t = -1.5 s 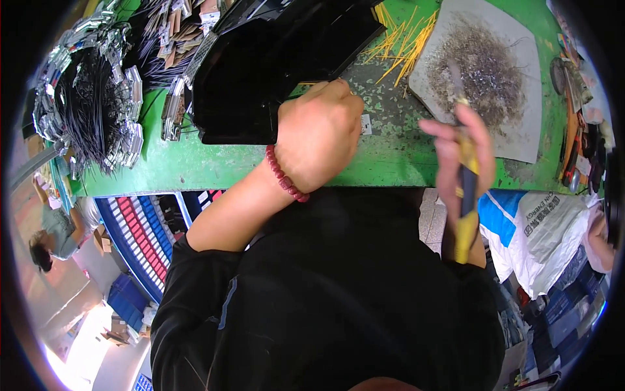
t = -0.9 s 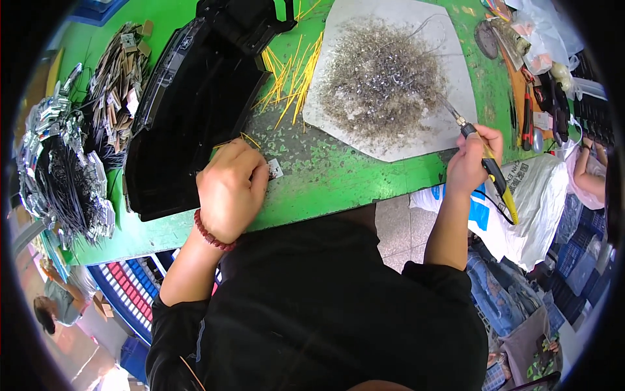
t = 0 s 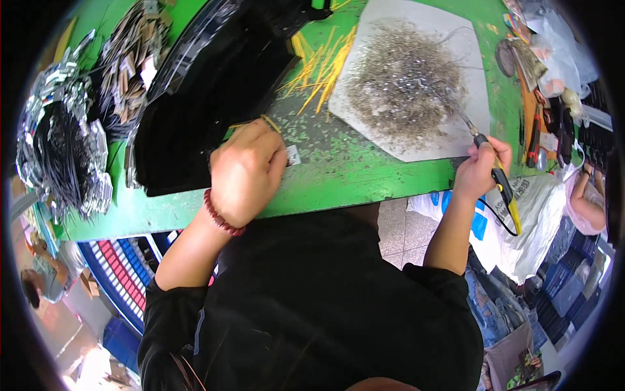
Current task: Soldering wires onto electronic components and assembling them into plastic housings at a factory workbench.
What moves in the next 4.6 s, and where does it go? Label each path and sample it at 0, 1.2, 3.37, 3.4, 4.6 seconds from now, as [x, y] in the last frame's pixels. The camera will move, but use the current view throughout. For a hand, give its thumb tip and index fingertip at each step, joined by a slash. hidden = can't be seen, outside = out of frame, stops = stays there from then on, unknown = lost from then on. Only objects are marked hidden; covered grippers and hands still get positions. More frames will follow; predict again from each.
yellow and black soldering iron: [492, 163] [377, 185] [385, 183] stops
right hand: [483, 143]/[486, 139] [354, 180]/[365, 165] [363, 175]/[371, 163] [362, 175]/[371, 163] [361, 173]/[373, 155]

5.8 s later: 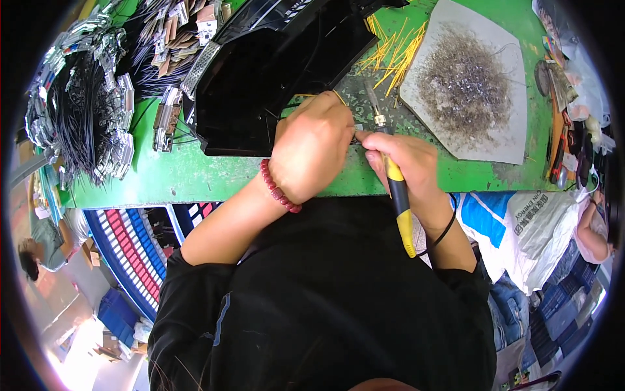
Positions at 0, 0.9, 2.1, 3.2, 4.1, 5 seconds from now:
yellow and black soldering iron: [393, 168] [509, 198] [516, 183] [442, 180] [444, 170] [410, 137]
right hand: [365, 152]/[367, 142] [515, 195]/[503, 160] [515, 162]/[517, 158] [420, 168]/[429, 155] [425, 162]/[439, 138] [383, 117]/[392, 97]

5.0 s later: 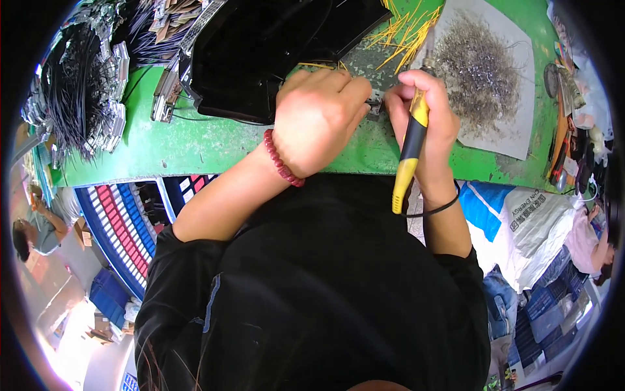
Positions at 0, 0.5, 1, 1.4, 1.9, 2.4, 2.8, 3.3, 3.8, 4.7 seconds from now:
yellow and black soldering iron: [418, 117] [398, 136] [401, 135] [421, 133] [439, 139] [442, 136] [442, 140] [463, 158] [518, 189] [515, 190]
black plastic housing: [273, 44] [293, 20] [274, 35] stops
thin black wire: hidden [330, 16] [365, 35] [336, 43] [344, 48] [336, 45] [341, 46] [352, 36] [331, 29] [326, 26]
left hand: [356, 107]/[359, 99] [335, 88]/[338, 58] [359, 102]/[383, 73] [356, 109]/[360, 105] [374, 125]/[376, 122] [372, 127]/[373, 124] [374, 135]/[372, 131] [366, 105]/[368, 104] [350, 105]/[351, 104] [347, 107]/[348, 105]
right hand: [390, 95]/[402, 75] [382, 117]/[381, 110] [385, 121]/[386, 107] [392, 114]/[398, 96] [392, 126]/[423, 103] [391, 134]/[420, 101] [394, 141]/[418, 109] [440, 138]/[452, 111] [515, 163]/[520, 159] [511, 163]/[512, 164]

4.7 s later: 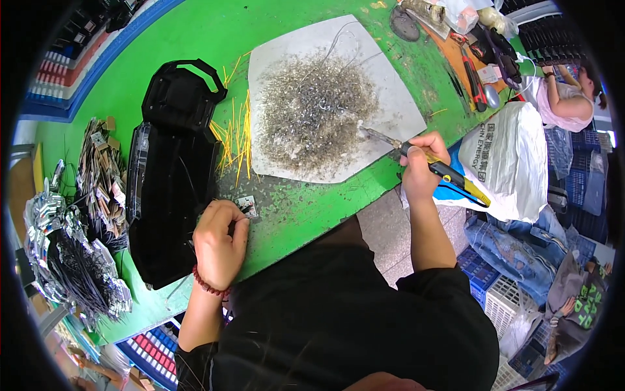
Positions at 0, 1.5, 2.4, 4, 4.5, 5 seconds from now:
yellow and black soldering iron: [432, 163] [336, 216] [336, 222] [272, 263] [270, 275] [277, 275]
small white circuit board: [246, 206] [246, 206] [246, 206] [211, 245] [215, 256] [222, 256]
left hand: [240, 220]/[237, 221] [247, 210]/[244, 213] [246, 210]/[243, 213] [200, 247]/[200, 227] [206, 248]/[204, 230] [206, 249]/[211, 230]
right hand: [409, 145]/[411, 145] [309, 217]/[317, 204] [307, 224]/[316, 208] [224, 255]/[224, 273] [234, 261]/[238, 297] [259, 281]/[235, 278]

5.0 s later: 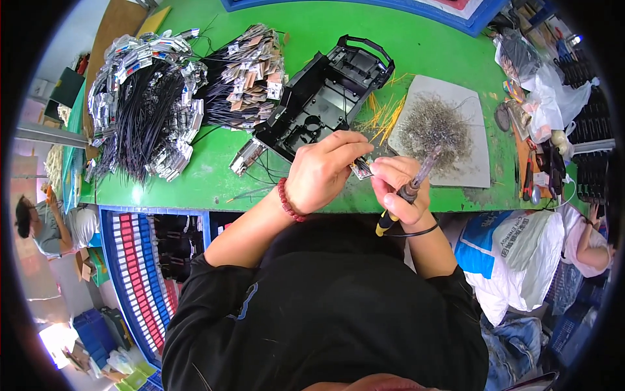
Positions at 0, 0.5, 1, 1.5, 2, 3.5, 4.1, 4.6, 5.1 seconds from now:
yellow and black soldering iron: [404, 195] [416, 189] [422, 187] [391, 186] [370, 187] [419, 203] [412, 211] stops
black plastic housing: [322, 98] [322, 98] [324, 105] [322, 90] [319, 98] [295, 123] stops
small white circuit board: [361, 168] [381, 173] [379, 178] [355, 175] [351, 177] [359, 169] stops
thin black wire: hidden [349, 106] [349, 106] [349, 106] [349, 106] [336, 127] stops
left hand: [338, 162]/[368, 147] [347, 182]/[363, 144] [283, 115]/[273, 104] [290, 91]/[284, 92] [300, 106]/[292, 92] [347, 183]/[353, 176] stops
right hand: [379, 199]/[375, 181] [388, 178]/[400, 177] [388, 185]/[410, 164] [370, 181]/[376, 163] [354, 188]/[357, 167] [410, 198]/[409, 184] [393, 210]/[401, 197] [391, 208]/[399, 196] [395, 209]/[405, 197]

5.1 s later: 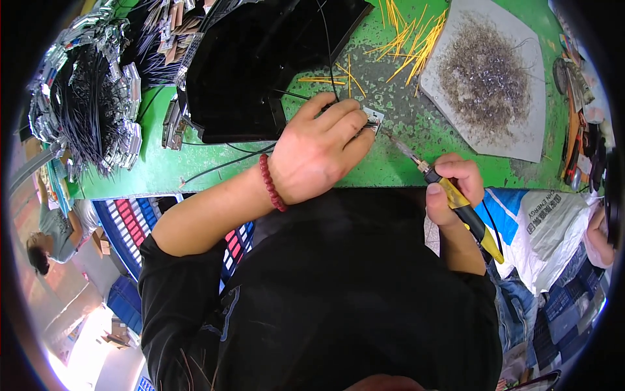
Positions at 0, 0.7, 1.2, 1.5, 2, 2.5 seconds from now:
yellow and black soldering iron: [449, 192] [429, 146] [408, 149] [440, 120] [498, 120] [488, 162]
small white circuit board: [373, 119] [375, 111] [348, 126] [349, 81] [450, 54] [468, 90]
silver light strip with black wires: [174, 123] [174, 123] [174, 123] [174, 123] [258, 46] [334, 5]
thin black wire: [329, 54] [328, 39] [304, 40] hidden hidden hidden
left hand: [354, 148]/[366, 132] [351, 122]/[362, 115] [332, 133]/[351, 97] [321, 92]/[346, 48] [203, 101]/[242, 70] [312, 36]/[344, 14]
right hand: [424, 185]/[439, 168] [400, 134]/[402, 118] [351, 140]/[379, 111] [364, 90]/[414, 50] [458, 69]/[504, 42] [479, 91]/[508, 97]

